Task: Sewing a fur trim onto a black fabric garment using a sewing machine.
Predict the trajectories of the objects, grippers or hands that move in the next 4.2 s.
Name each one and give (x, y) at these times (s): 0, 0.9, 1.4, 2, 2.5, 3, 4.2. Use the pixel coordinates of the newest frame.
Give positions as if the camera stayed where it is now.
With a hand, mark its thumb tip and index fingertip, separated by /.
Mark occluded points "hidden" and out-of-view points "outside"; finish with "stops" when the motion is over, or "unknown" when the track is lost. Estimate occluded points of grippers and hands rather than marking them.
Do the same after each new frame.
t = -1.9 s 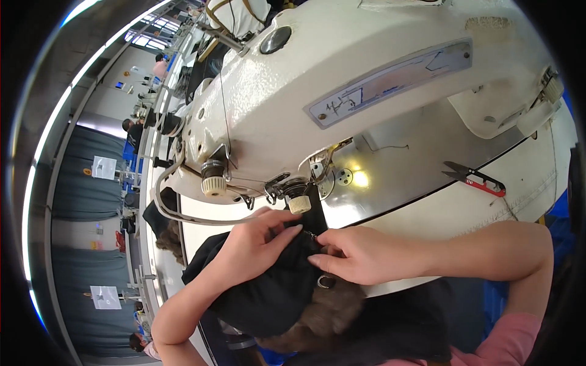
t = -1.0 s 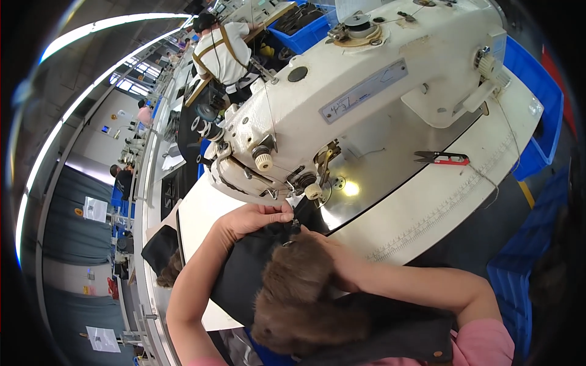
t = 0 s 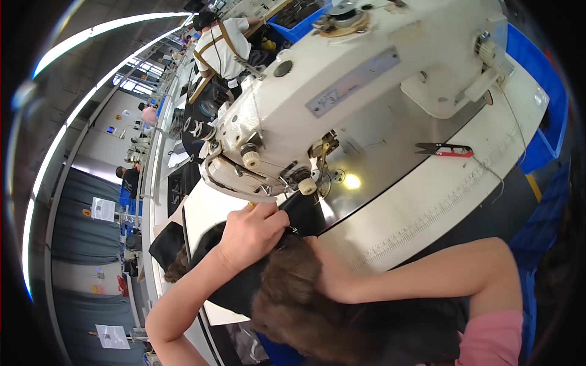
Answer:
black fabric piece with brown fur trim: (275, 274) (279, 271) (279, 268) (282, 271) (284, 272) (287, 273) (310, 282)
left hand: (280, 228)/(282, 223) (283, 232)/(295, 219) (285, 230)/(293, 218) (286, 228)/(294, 214) (289, 231)/(299, 216) (288, 233)/(298, 216) (323, 226)/(319, 201)
right hand: (297, 263)/(307, 253) (309, 230)/(302, 227) (303, 227)/(302, 236) (313, 228)/(314, 235) (308, 223)/(309, 232) (312, 221)/(311, 211) (358, 217)/(343, 212)

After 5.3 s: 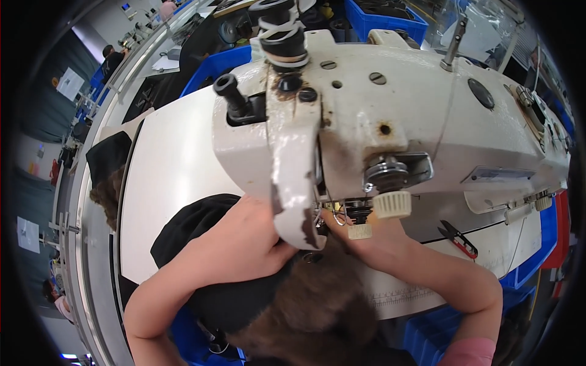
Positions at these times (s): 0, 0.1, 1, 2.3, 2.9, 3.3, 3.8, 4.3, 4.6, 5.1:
black fabric piece with brown fur trim: (270, 288) (274, 291) (275, 294) (272, 289) (276, 292) (272, 287) (284, 291) stops
left hand: (305, 233)/(299, 220) (312, 245)/(301, 224) (297, 245)/(307, 221) (307, 237)/(316, 220) (304, 236)/(308, 219) (302, 244)/(309, 223) (309, 236)/(313, 228) (317, 244)/(319, 223) (325, 233)/(307, 205) (297, 239)/(290, 200)
right hand: (348, 237)/(343, 230) (344, 235)/(344, 229) (340, 250)/(332, 230) (342, 244)/(325, 228) (329, 238)/(308, 227) (329, 253)/(317, 241) (348, 240)/(336, 219) (349, 242)/(341, 226) (350, 238)/(344, 225) (347, 243)/(334, 211)

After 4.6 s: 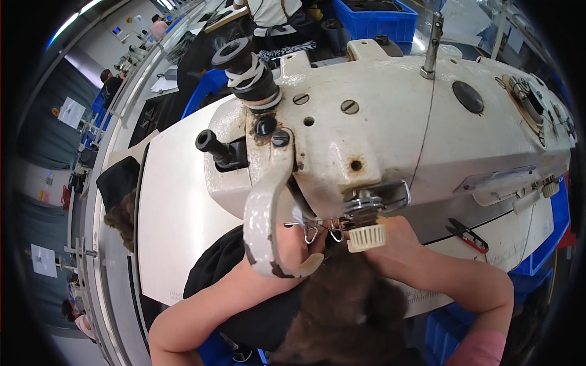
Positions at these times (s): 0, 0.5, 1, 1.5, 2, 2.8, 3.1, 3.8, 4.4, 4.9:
black fabric piece with brown fur trim: (298, 297) (297, 301) (298, 279) (303, 310) (300, 317) (280, 351) (281, 355) (489, 306) (475, 365) hidden
left hand: (333, 242)/(313, 218) (308, 249)/(298, 212) (277, 208)/(283, 203) (310, 306)/(317, 298) (319, 337)/(327, 339) (271, 336)/(276, 329) (251, 356)/(253, 361) (229, 262)/(237, 256) (296, 290)/(300, 283) (292, 295)/(296, 287)
right hand: (359, 244)/(353, 232) (357, 248)/(341, 220) (322, 233)/(324, 218) (347, 282)/(338, 268) (325, 360)/(333, 305) (326, 356)/(299, 333) (333, 356)/(306, 329) (497, 352)/(518, 328) outside (429, 363)/(441, 363)

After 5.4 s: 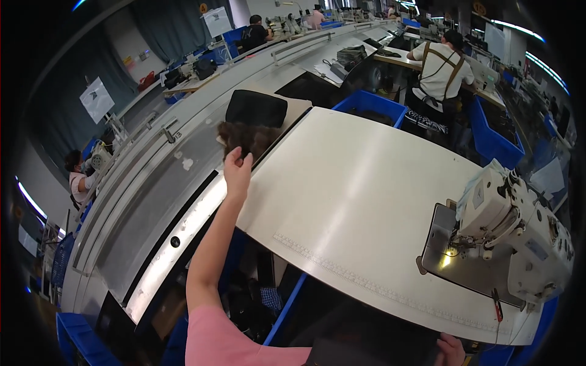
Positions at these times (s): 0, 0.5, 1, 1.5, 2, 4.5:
black fabric piece with brown fur trim: (252, 124) (253, 128) (306, 103) (372, 238) (359, 231) (322, 264)
left hand: (252, 155)/(242, 150) (240, 154)/(229, 153) (299, 144)/(301, 139) (296, 213)/(307, 202) (263, 143)/(259, 136) (333, 339)/(353, 302)
right hand: (444, 350)/(441, 341) (438, 330)/(434, 322) (436, 324)/(433, 314) (415, 300)/(414, 281) (408, 300)/(415, 279) (432, 317)/(431, 308)

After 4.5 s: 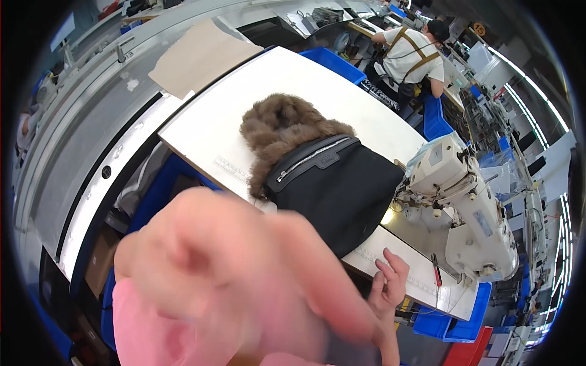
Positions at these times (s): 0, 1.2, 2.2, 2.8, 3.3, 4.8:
black fabric piece with brown fur trim: (316, 174) (309, 207) (349, 228) (337, 233) (338, 238) (317, 275)
left hand: (337, 279)/(350, 229) (295, 257)/(282, 264) (300, 246)/(314, 252) (298, 263)/(308, 254) (288, 259)/(298, 248) (318, 283)/(332, 254)
right hand: (379, 272)/(380, 263) (334, 207)/(341, 202) (283, 310)/(310, 303) (229, 323)/(244, 309) (219, 316)/(240, 304) (337, 235)/(336, 238)

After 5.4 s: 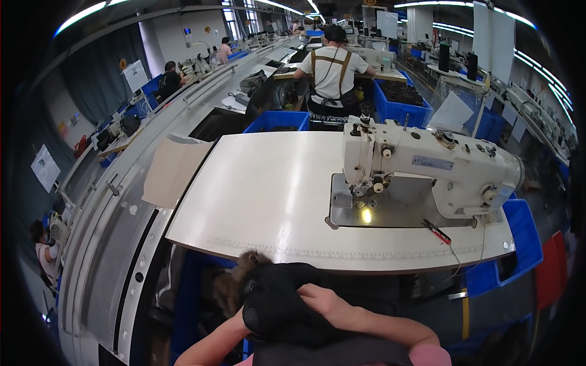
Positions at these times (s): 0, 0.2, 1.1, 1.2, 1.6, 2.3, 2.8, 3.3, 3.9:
black fabric piece with brown fur trim: (279, 297) (276, 298) (289, 256) (300, 257) (307, 267) (294, 262) (298, 258) (309, 262) (316, 256)
left hand: (308, 303)/(315, 282) (293, 296)/(299, 281) (299, 308)/(311, 304) (299, 308)/(310, 303) (302, 295)/(305, 290) (293, 287)/(298, 278) (313, 309)/(308, 281) (318, 319)/(324, 277) (302, 300)/(316, 288)
right hand: (306, 305)/(298, 297) (318, 310)/(299, 303) (308, 313)/(315, 302) (312, 314)/(321, 305) (331, 319)/(339, 315) (333, 303)/(322, 296) (327, 296)/(321, 287) (343, 286)/(358, 281) (335, 282)/(353, 282)

